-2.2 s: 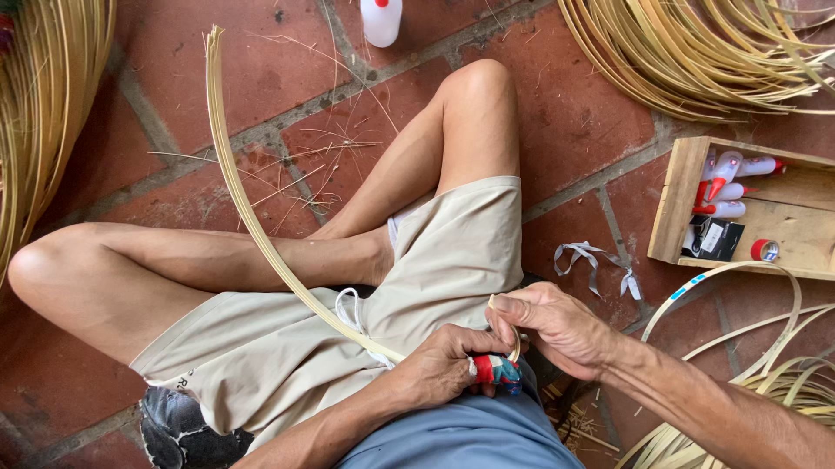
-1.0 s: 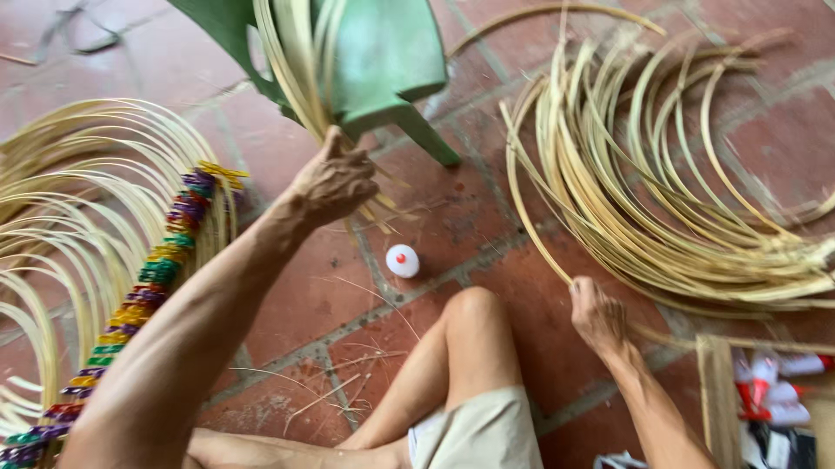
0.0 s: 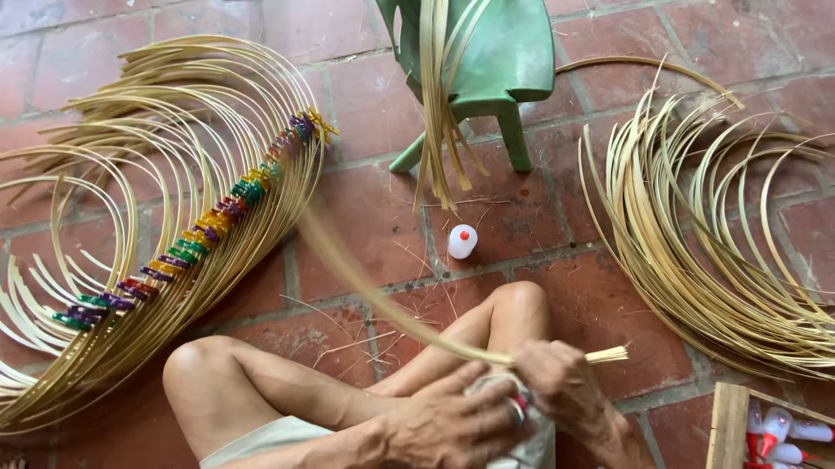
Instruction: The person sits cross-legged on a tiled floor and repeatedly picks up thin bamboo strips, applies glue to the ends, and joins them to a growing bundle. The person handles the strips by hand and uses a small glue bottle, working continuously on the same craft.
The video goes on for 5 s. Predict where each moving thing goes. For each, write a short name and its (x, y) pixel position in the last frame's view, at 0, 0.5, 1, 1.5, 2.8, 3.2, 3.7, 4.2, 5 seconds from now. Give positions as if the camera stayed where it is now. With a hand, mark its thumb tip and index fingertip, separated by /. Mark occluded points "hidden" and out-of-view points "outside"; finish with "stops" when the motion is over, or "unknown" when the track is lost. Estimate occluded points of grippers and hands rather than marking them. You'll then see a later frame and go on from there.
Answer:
small bunch of curved bamboo strips: (391, 313) (344, 406) (347, 410) (326, 407) (419, 72) (413, 78) hidden hidden hidden
small bunch of curved bamboo strips: hidden hidden hidden hidden hidden (659, 231) (656, 252) (778, 193) (545, 219)
left hand: (477, 448)/(517, 432) (487, 463)/outside (531, 453)/(545, 461) outside (434, 160)/(428, 162) (429, 164)/(438, 157) (431, 237)/(445, 224) (410, 369)/(430, 350) (508, 459)/(531, 432)
right hand: (524, 364)/(523, 359) (529, 452)/(539, 443) (633, 446)/(596, 398) (556, 463)/outside (672, 294)/(681, 293) (688, 282)/(688, 293) (671, 292)/(683, 301) (780, 265)/(776, 271) (595, 355)/(607, 342)

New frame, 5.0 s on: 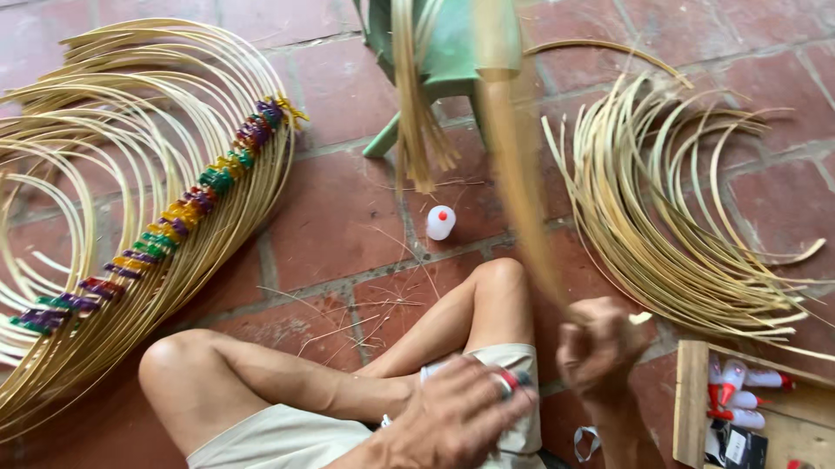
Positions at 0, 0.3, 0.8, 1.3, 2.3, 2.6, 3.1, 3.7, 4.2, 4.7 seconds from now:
small bunch of curved bamboo strips: (519, 195) (365, 368) (327, 395) (335, 396) (332, 357) (368, 69) (384, 55) hidden hidden hidden
small bunch of curved bamboo strips: hidden hidden hidden hidden hidden hidden hidden (595, 242) (602, 207) (646, 196)
left hand: (497, 423)/(518, 395) (456, 397)/(477, 365) (478, 428)/(499, 430) (504, 417)/(518, 422) (465, 393)/(487, 351) (452, 185)/(448, 180) (398, 142)/(391, 143) (377, 246)/(389, 226) (346, 360)/(350, 334) (535, 340)/(546, 303)
right hand: (571, 321)/(582, 309) (485, 384)/(496, 383) (532, 375)/(534, 326) (572, 380)/(531, 381) (570, 307)/(568, 298) (592, 290)/(628, 262) (621, 260)/(622, 263) (605, 262)/(610, 263) (623, 238)/(627, 247) (682, 308)/(657, 302)

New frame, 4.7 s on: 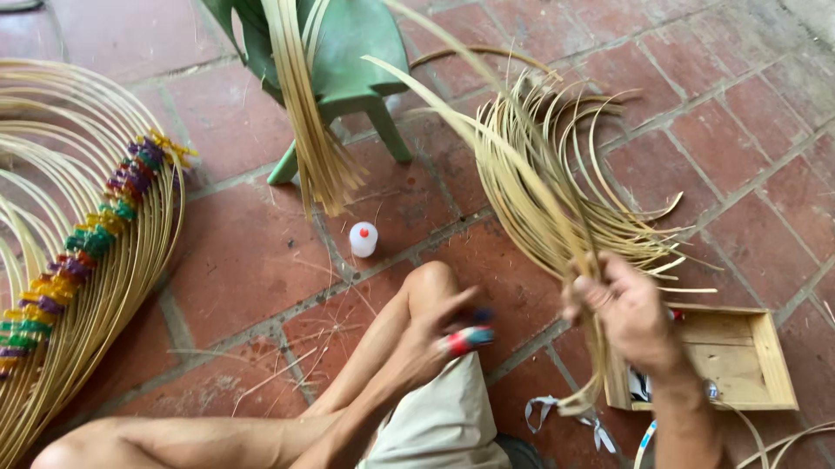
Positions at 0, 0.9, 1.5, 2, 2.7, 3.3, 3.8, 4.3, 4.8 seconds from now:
small bunch of curved bamboo strips: (538, 185) (420, 198) (323, 403) (305, 438) (290, 464) outside (272, 141) (260, 99) hidden
left hand: (472, 335)/(475, 297) (522, 300)/(539, 315) (384, 449)/(390, 439) (492, 416)/(510, 411) outside (488, 458)/(491, 422) (353, 235)/(342, 239) (289, 192)/(290, 191) (286, 326)/(296, 298)
right hand: (584, 278)/(565, 277) (488, 354)/(492, 349) (482, 385)/(497, 378) (531, 331)/(501, 281) (520, 388)/(509, 435) (540, 326)/(533, 364) (518, 312)/(509, 313) (520, 257)/(525, 262) (518, 265)/(526, 268)

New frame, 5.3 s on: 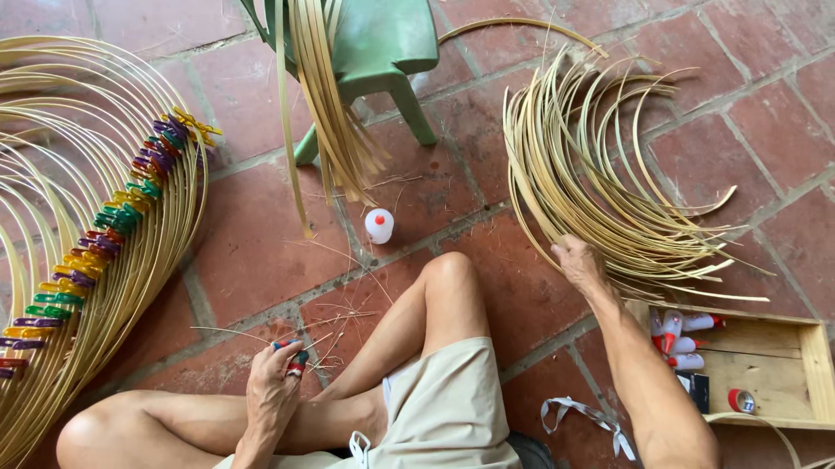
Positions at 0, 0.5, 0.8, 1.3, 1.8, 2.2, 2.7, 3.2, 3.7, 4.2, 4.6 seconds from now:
small bunch of curved bamboo strips: (532, 232) (523, 219) (518, 218) (533, 185) (640, 197) (317, 353) (331, 409) (342, 421) (356, 397) (340, 401) (322, 426)
left hand: (301, 360)/(297, 343) (304, 362)/(303, 344) (305, 363)/(303, 344) (310, 363)/(309, 344) (314, 358)/(313, 337) (416, 441)/(422, 413) (439, 390)/(458, 386) (464, 372)/(470, 379) (466, 365)/(471, 373) (406, 405)/(428, 404) (464, 391)/(480, 394)
right hand: (547, 243)/(554, 242) (532, 249)/(535, 243) (526, 251)/(526, 249) (541, 235)/(551, 248) (547, 301)/(536, 304) (447, 348)/(447, 347) (503, 337)/(532, 292) (515, 314)/(536, 263) (539, 303)/(589, 238) (526, 303)/(546, 252) (511, 338)/(526, 295)

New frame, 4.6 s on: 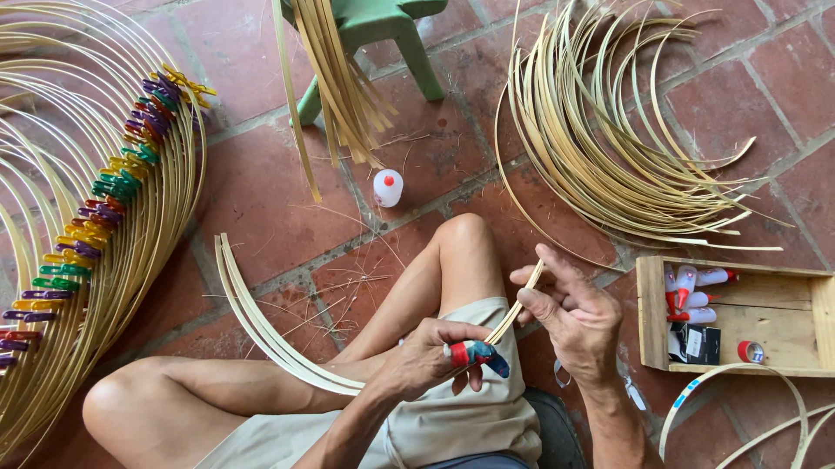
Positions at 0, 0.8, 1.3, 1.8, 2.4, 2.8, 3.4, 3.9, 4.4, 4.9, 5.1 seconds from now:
small bunch of curved bamboo strips: (342, 386) (339, 386) (340, 377) (326, 386) (308, 389) (334, 411) (290, 35) (291, 23) hidden hidden hidden
small bunch of curved bamboo strips: hidden hidden hidden hidden hidden hidden hidden (551, 166) (608, 97) (638, 113) (535, 217)
left hand: (482, 349)/(497, 352) (472, 343)/(479, 347) (472, 349)/(482, 351) (478, 342)/(487, 347) (506, 416)/(505, 426) (475, 404)/(481, 375) (352, 161)/(353, 155) (302, 138)/(315, 118) (324, 248)/(332, 225) (315, 321)/(319, 298) (317, 322)/(319, 298)
right hand: (528, 296)/(544, 252) (538, 286)/(546, 259) (537, 286)/(542, 266) (523, 299)/(514, 277) (496, 350)/(502, 390) (543, 294)/(528, 321) (559, 212)/(577, 188) (563, 190)/(564, 193) (616, 176)/(611, 187) (564, 241)/(562, 243) (552, 242)/(556, 231)

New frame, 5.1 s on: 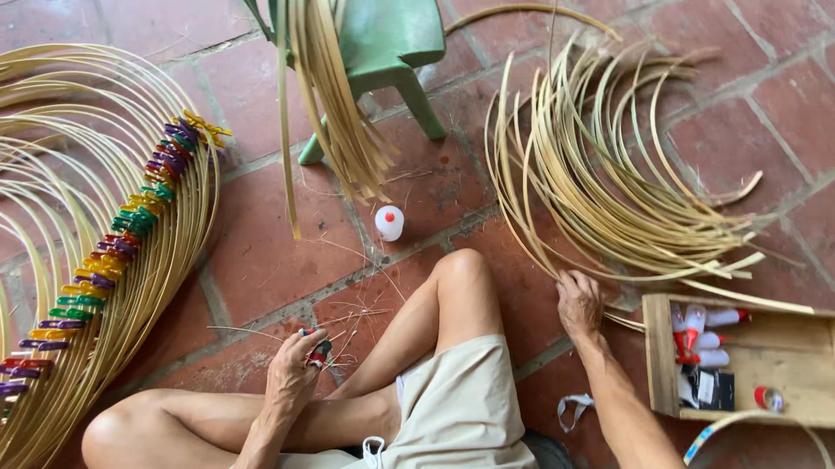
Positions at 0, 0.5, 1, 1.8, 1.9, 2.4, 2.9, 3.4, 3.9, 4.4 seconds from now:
small bunch of curved bamboo strips: (538, 250) (619, 220) (627, 244) (623, 140) (537, 141) (357, 406) (366, 424) (364, 438) (356, 432) (335, 417)
left hand: (319, 353)/(322, 329) (322, 348)/(325, 328) (299, 213)/(258, 196) (350, 259)/(335, 224) (386, 344)/(389, 319) (445, 422)/(481, 421) (472, 411)/(499, 410) (505, 432)/(528, 426) (515, 423)/(536, 421) (527, 455)/outside
right hand: (555, 276)/(559, 265) (600, 287)/(596, 278) (609, 314)/(596, 307) (533, 278)/(533, 263) (486, 300)/(484, 291) (495, 415)/(491, 386) (573, 357)/(591, 287) (552, 382)/(575, 315) (554, 398)/(558, 358) (564, 399)/(537, 435)

